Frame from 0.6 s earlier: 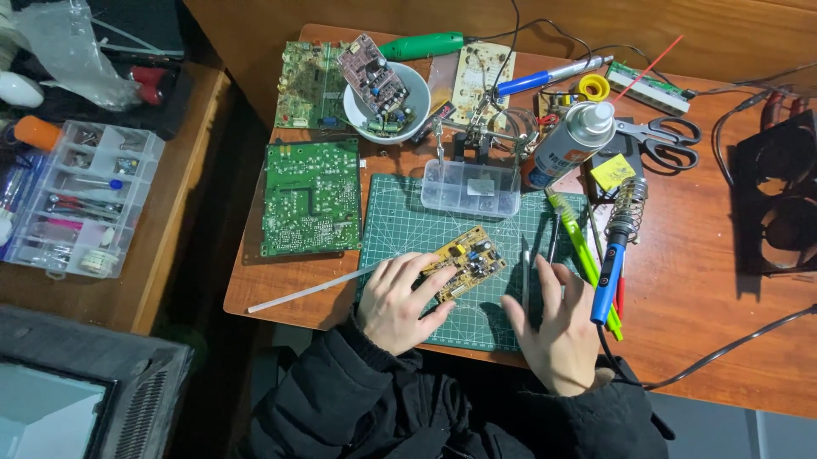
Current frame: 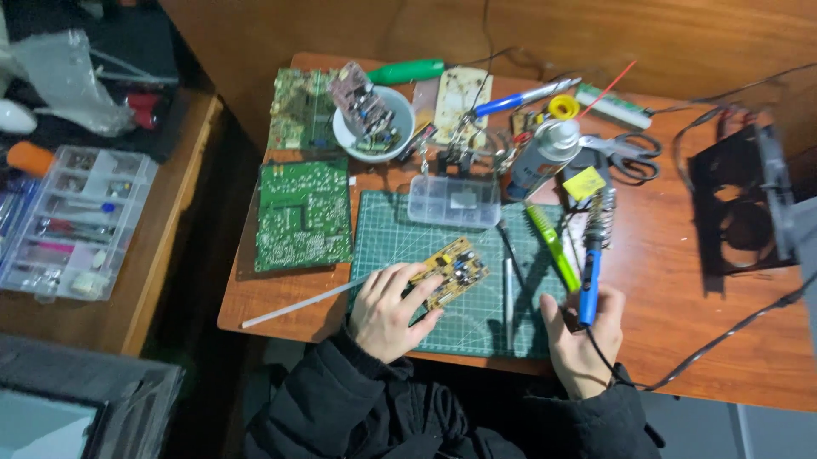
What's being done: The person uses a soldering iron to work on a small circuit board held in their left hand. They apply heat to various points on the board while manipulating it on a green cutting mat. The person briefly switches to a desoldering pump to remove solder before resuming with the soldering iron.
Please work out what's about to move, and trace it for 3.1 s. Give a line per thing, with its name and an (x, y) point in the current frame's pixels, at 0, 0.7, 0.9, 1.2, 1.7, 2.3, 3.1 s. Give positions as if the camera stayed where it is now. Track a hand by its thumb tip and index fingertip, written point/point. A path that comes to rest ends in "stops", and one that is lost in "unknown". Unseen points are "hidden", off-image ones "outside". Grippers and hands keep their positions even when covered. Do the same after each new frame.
blue soldering iron: (592, 265) (607, 279) (615, 287) (630, 349) (550, 348) (546, 340) (539, 338)
right hand: (548, 300)/(583, 296) (597, 278)/(610, 254) (603, 279)/(614, 261) (613, 331)/(629, 320) (530, 333)/(535, 322) (543, 330)/(550, 325) (516, 331)/(532, 317)

